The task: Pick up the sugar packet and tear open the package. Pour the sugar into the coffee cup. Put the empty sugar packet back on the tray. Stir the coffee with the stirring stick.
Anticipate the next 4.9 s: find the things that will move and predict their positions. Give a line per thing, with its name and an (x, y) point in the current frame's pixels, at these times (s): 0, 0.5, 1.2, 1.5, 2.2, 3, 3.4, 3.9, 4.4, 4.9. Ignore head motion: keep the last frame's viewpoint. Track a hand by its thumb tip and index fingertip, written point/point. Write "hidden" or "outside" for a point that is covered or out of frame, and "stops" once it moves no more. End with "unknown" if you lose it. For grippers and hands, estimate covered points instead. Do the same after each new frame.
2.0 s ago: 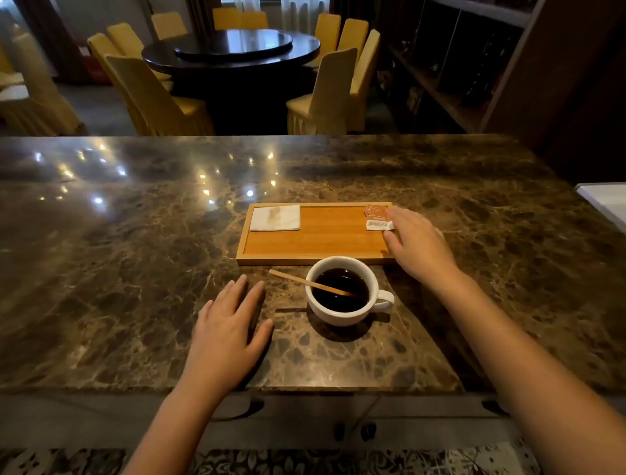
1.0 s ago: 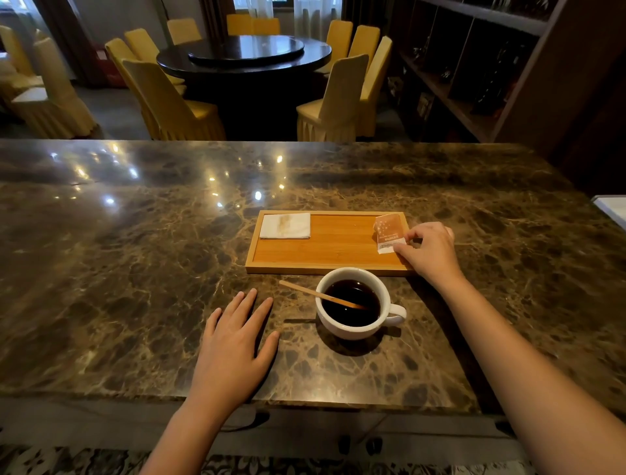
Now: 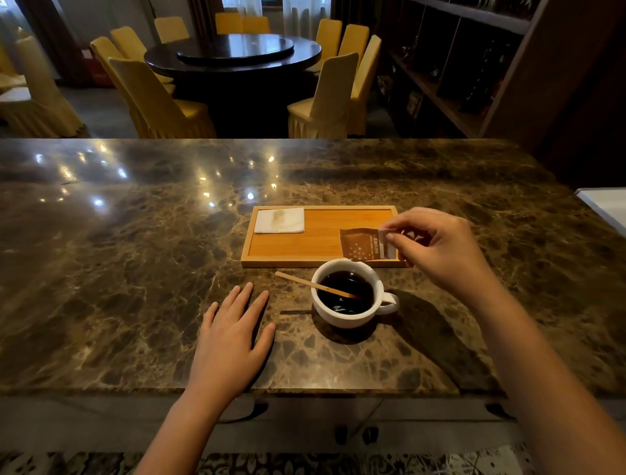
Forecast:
orange and white sugar packet: (367, 244) (366, 251) (397, 200) (386, 212) (378, 219) stops
wooden stirring stick: (316, 285) (316, 285) (316, 285) (316, 285) (316, 285) (360, 277) (383, 273) (373, 279) (367, 295) (380, 285)
right hand: (386, 235)/(376, 226) (384, 241)/(377, 235) (405, 213)/(406, 212) (397, 217)/(398, 222) (378, 232)/(374, 217) (288, 271)/(284, 268) (388, 261)/(382, 262) (381, 280)/(372, 276) (375, 290)/(364, 287) (382, 285)/(371, 284)

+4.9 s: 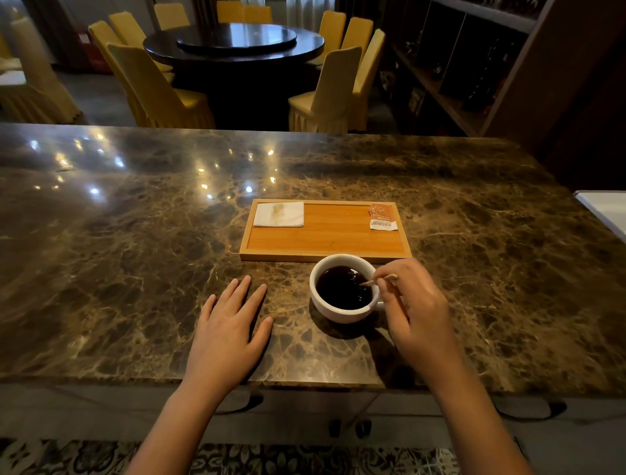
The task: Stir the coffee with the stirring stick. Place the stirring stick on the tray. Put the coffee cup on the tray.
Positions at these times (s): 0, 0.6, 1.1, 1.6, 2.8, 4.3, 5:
wooden stirring stick: (379, 281) (364, 277) (369, 286) (386, 288) (341, 194) (277, 237) (277, 237)
right hand: (381, 281)/(370, 280) (376, 279)/(364, 272) (382, 276)/(371, 275) (392, 276)/(380, 281) (347, 185)/(339, 178) (384, 289)/(371, 274) (384, 279)/(377, 295)

